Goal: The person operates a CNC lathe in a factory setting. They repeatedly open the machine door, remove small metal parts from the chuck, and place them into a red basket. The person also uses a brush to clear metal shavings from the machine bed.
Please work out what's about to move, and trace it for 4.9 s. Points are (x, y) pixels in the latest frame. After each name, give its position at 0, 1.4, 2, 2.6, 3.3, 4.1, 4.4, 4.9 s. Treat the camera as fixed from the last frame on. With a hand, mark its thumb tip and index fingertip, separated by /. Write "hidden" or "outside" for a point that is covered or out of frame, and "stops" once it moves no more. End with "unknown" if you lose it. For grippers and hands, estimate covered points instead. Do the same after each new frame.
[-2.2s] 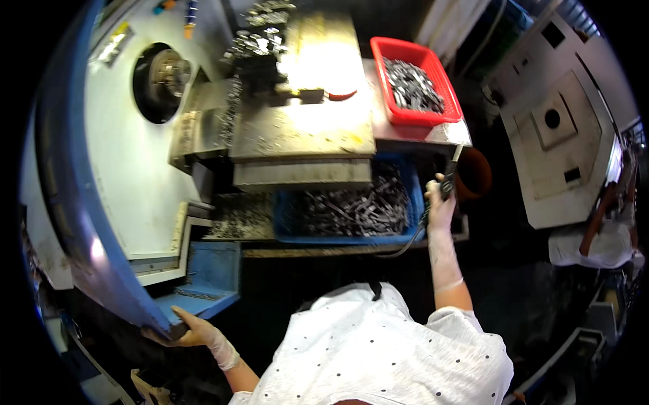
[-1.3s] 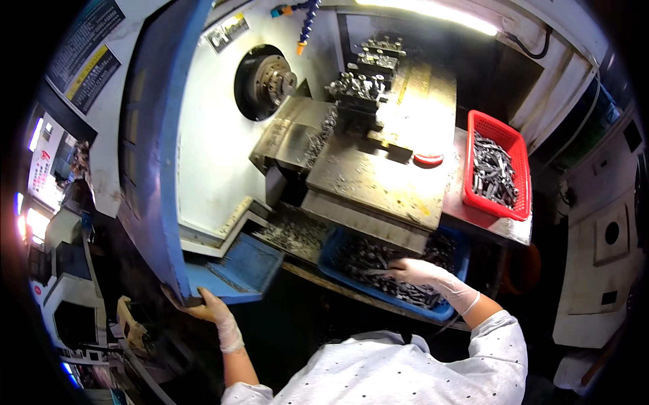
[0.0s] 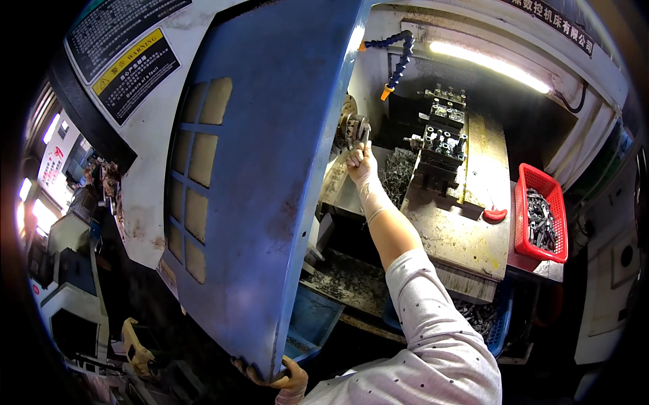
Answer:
left hand: (275, 359)/(246, 365) (197, 363)/(169, 342) (118, 216)/(104, 203) (109, 210)/(96, 185) (139, 225)/(102, 200) (217, 403)/(219, 399) (143, 372)/(120, 356) (101, 285)/(101, 283)
right hand: (370, 140)/(360, 147) (355, 151)/(367, 131) (379, 132)/(378, 137) (372, 131)/(374, 133) (317, 285)/(310, 277) (216, 404)/(209, 393) (133, 365)/(123, 357) (109, 293)/(102, 286)

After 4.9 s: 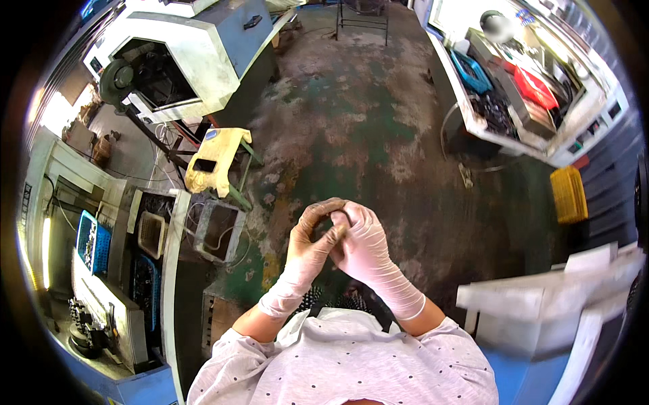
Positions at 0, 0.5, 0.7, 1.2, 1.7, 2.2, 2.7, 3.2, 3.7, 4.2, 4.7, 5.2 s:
green air blow gun: hidden hidden hidden hidden hidden hidden hidden hidden (482, 127) (485, 91) (497, 36) (498, 36)
left hand: (345, 229)/(340, 207) (359, 87)/(351, 77) (403, 74)/(402, 73) (423, 38)/(423, 40) (438, 3)/outside (433, 4)/outside (430, 5)/outside outside outside (431, 2)/outside stops
right hand: (333, 239)/(336, 214) (348, 96)/(349, 87) (392, 79)/(396, 77) (434, 40)/(434, 37) (504, 39)/(503, 42) (515, 49)/(513, 50) (516, 56)/(512, 52) (534, 89)/(544, 89) (473, 119)/(483, 129) (485, 89)/(490, 95) (504, 34)/(497, 35) (505, 37)/(497, 36)

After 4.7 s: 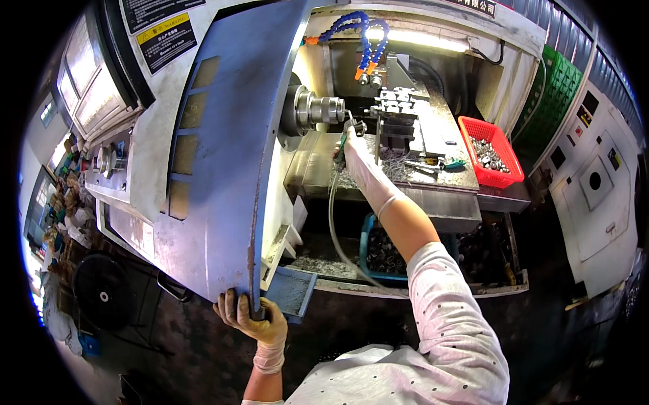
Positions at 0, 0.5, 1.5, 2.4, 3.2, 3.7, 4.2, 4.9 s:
small round metal part: hidden hidden hidden hidden hidden (336, 126) (338, 109) hidden
left hand: (255, 303)/(241, 296) (254, 306)/(240, 300) (242, 306)/(221, 297) (235, 305)/(206, 302) (230, 323)/(204, 323) (244, 312)/(219, 314) (253, 316)/(234, 315) (89, 199)/(79, 183)
right hand: (352, 122)/(342, 139) (353, 123)/(342, 139) (347, 131)/(340, 144) (424, 264)/(423, 257) (407, 261)/(404, 261) (341, 122)/(334, 124) (331, 108)/(338, 103) (336, 111)/(346, 109)

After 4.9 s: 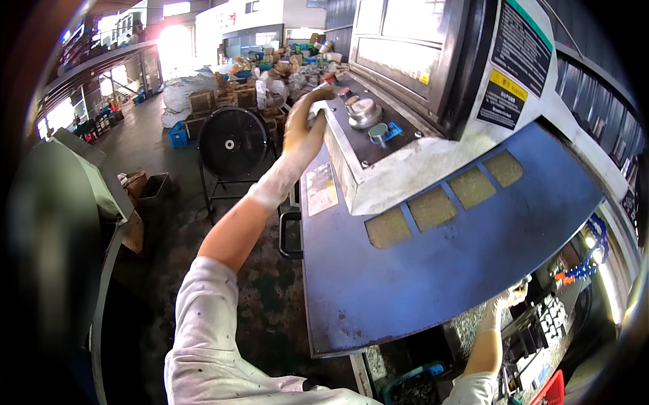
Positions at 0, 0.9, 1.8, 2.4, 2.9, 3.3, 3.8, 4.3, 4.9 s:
left hand: (322, 114)/(328, 93) (364, 127)/(363, 119) (116, 370)/(105, 360) unknown
right hand: (520, 278)/(525, 283) (475, 309)/(485, 301) (188, 345)/(190, 341) (76, 291)/(73, 289) (50, 274)/(50, 275) unknown

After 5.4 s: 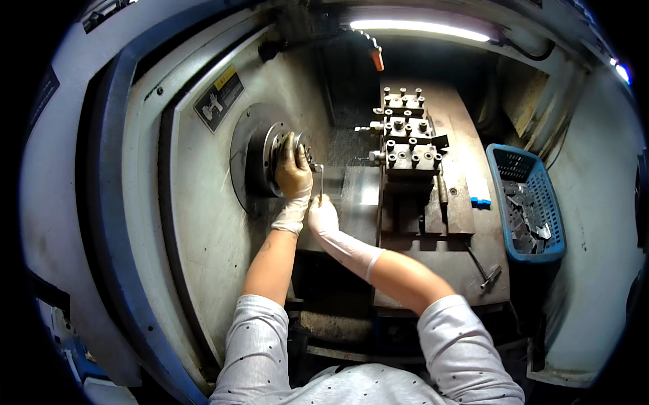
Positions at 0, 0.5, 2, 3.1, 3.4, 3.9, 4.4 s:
L-shaped hex key: (321, 181) (321, 179) (321, 183) (334, 161) (316, 150) (328, 163) (320, 205)
left hand: (300, 146)/(291, 133) (302, 135)/(296, 127) (300, 151)/(289, 136) (301, 161)/(287, 145) (302, 159)/(288, 144) (294, 213)/(282, 199) (295, 218)/(283, 204)
right hand: (314, 197)/(315, 199) (315, 197)/(323, 195) (319, 202)/(325, 205) (330, 147)/(335, 150) (309, 126)/(313, 123) (329, 161)/(325, 158) (326, 191)/(311, 183)

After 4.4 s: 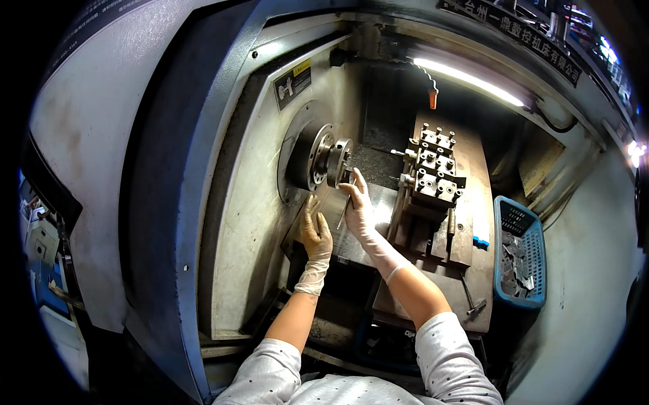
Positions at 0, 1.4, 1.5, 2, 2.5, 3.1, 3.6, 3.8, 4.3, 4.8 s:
flat metal plate with holes: (348, 170) (343, 175) (340, 174) (332, 170) (332, 168) (496, 271) hidden hidden hidden hidden
left hand: (319, 212)/(311, 197) (337, 170)/(343, 152) (331, 177)/(341, 154) (322, 172)/(337, 147) (320, 168)/(337, 151) (500, 280)/(513, 257) (469, 331)/(487, 326) (406, 367)/(414, 358) (400, 362)/(397, 351) (371, 349)/(365, 314)
right hand: (350, 197)/(341, 186) (377, 192)/(372, 179) (411, 232)/(406, 216) (505, 354)/(504, 344) (484, 353)/(484, 344) (491, 362)/(492, 354) (463, 374)/(465, 367) (426, 341)/(431, 338) (423, 345)/(424, 346) (377, 340)/(367, 340)

